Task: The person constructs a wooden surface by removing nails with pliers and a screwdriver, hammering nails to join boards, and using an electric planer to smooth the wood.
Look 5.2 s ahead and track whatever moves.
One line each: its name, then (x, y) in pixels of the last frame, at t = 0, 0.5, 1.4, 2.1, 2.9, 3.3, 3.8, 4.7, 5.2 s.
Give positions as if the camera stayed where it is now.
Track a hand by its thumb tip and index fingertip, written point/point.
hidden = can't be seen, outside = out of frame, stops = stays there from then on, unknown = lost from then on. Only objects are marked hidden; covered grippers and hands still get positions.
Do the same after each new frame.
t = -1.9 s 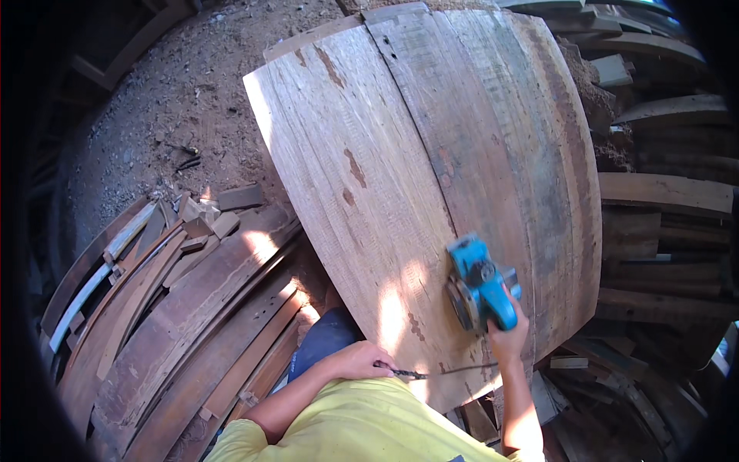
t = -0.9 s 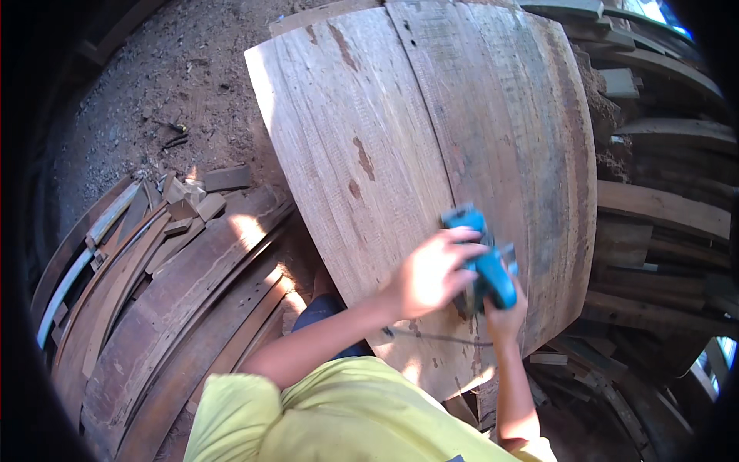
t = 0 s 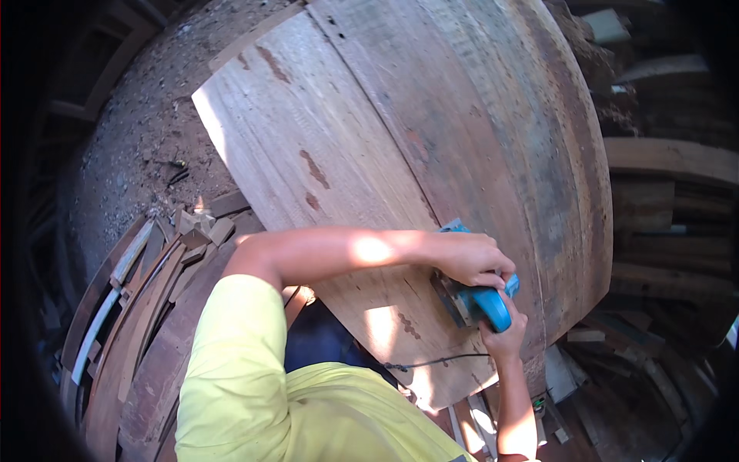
teal electric planer: (475, 283) (366, 89) (489, 293) (365, 65) (339, 30) (360, 65) (481, 277) (336, 37) (476, 261)
black power cord: (436, 360) (390, 279) (460, 374) (389, 250) (359, 208) (367, 215) (456, 371) (350, 194) (444, 357)
left hand: (502, 286)/(503, 279) (270, 91)/(262, 80) (287, 73)/(266, 73) (280, 77)/(264, 77) (280, 80)/(265, 78) (282, 77)/(266, 77) (280, 77)/(264, 75) stops
right hand: (483, 317)/(495, 285) (390, 101)/(389, 66) (502, 327)/(511, 298) (385, 57)/(388, 45) (350, 11)/(361, 3) (390, 63)/(390, 50) (496, 308)/(504, 274) (365, 27)/(370, 19) (488, 292)/(502, 257)

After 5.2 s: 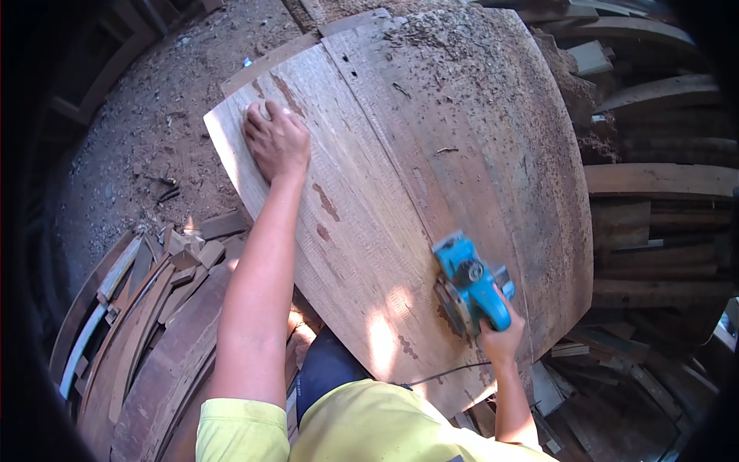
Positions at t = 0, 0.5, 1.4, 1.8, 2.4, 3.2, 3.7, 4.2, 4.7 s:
teal electric planer: (470, 285) (370, 35) (483, 233) (389, 47) (507, 246) (432, 73) (427, 68) (518, 266) (422, 46)
black power cord: (445, 373) (367, 209) (450, 350) (393, 233) (448, 340) (426, 248) (392, 205) (468, 362) (410, 226)
left hand: (286, 110)/(272, 107) (289, 110)/(275, 106) (290, 109)/(274, 105) (292, 110)/(275, 107) (288, 109)/(272, 105) (305, 82)/(284, 62) (305, 79)/(292, 57) (304, 77)/(288, 56) (306, 81)/(287, 67)
right hand: (481, 312)/(494, 280) (386, 20)/(397, 16) (503, 260)/(509, 229) (403, 32)/(414, 30) (521, 273)/(530, 247) (450, 65)/(457, 60) (454, 62)/(459, 62) (531, 294)/(539, 267) (441, 28)/(448, 27)

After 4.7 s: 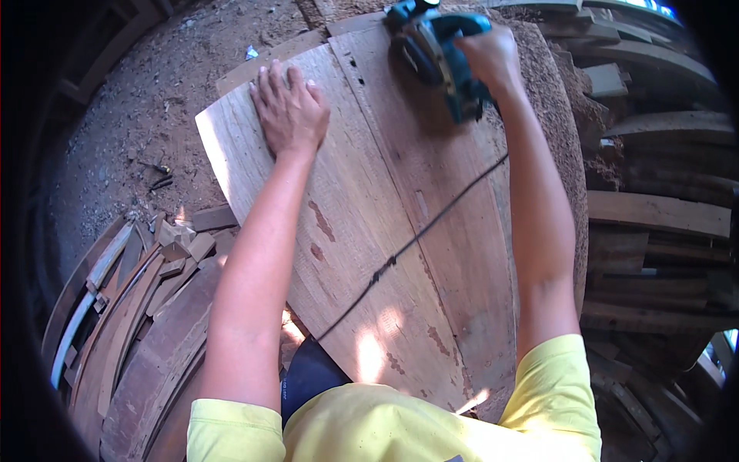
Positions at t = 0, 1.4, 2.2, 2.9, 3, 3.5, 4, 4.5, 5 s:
teal electric planer: (439, 55) (438, 106) (485, 277) (433, 163) (410, 113) (395, 77) (471, 333) (377, 116) (370, 93)
black power cord: (406, 246) (421, 289) (417, 356) (428, 334) (410, 301) (373, 225) (444, 400) (391, 310) (373, 250)
left hand: (309, 82)/(290, 65) (309, 84)/(285, 75) (307, 79)/(284, 72) (309, 80)/(289, 71) (308, 81)/(287, 71) (302, 82)/(282, 69) (300, 82)/(276, 64) (278, 82)/(270, 83) (273, 77)/(266, 80)
right hand: (462, 38)/(469, 38) (462, 107)/(467, 95) (500, 309)/(506, 287) (459, 176)/(463, 152) (431, 103)/(438, 92) (400, 51)/(406, 50) (482, 360)/(491, 332) (400, 108)/(399, 93) (378, 79)/(379, 70)

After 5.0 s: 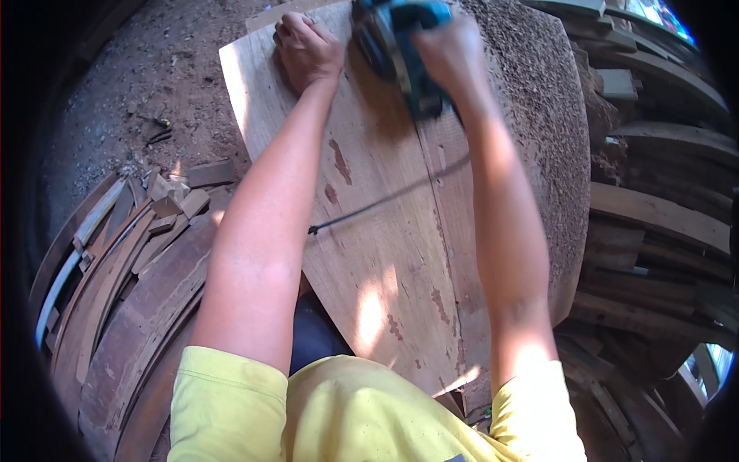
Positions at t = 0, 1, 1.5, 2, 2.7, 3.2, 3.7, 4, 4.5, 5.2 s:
teal electric planer: (401, 46) (383, 31) (396, 74) (469, 342) (447, 421) (475, 394) (475, 380) (473, 362) (470, 306) (474, 380)
black power cord: (387, 199) (381, 227) (380, 201) (423, 400) (415, 449) (450, 420) (459, 406) (465, 396) (477, 376) (471, 386)
left hand: (303, 24)/(296, 25) (304, 34)/(300, 31) (308, 28)/(304, 27) (398, 173)/(387, 134) (439, 302)/(451, 281) (450, 355)/(463, 338) (409, 305)/(400, 291) (399, 298)/(375, 292) stops
right hand: (412, 34)/(411, 28) (408, 16)/(417, 9) (424, 71)/(427, 58) (473, 365)/(486, 346) (446, 430)/(451, 424) (463, 411)/(472, 405) (475, 393)/(487, 385) (477, 372)/(490, 359) (482, 306)/(493, 289) (476, 395)/(486, 384)

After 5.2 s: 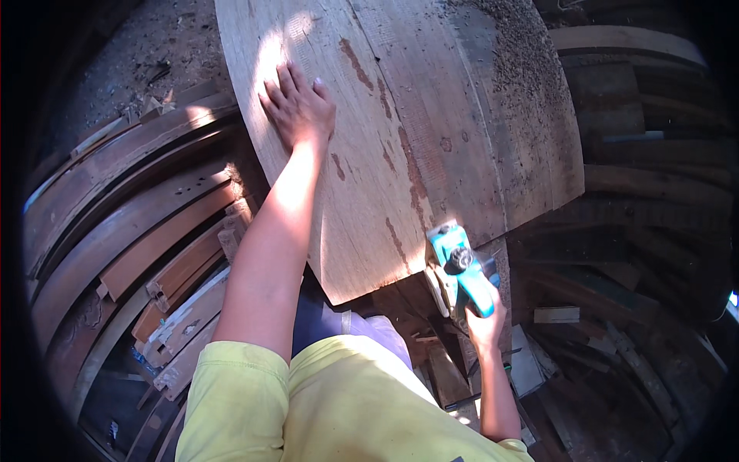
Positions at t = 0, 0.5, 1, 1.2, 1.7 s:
teal electric planer: (461, 273) (397, 97) (395, 65) (441, 201) (456, 325)
black power cord: (440, 231) (435, 245) (451, 223) hidden hidden
left hand: (317, 81)/(288, 61) (318, 86)/(288, 66) (319, 83)/(290, 63) (316, 82)/(290, 62) (396, 152)/(396, 119)
right hand: (468, 303)/(481, 277) (414, 99)/(424, 75) (412, 62)/(418, 49) (455, 223)/(463, 190) (458, 345)/(475, 326)

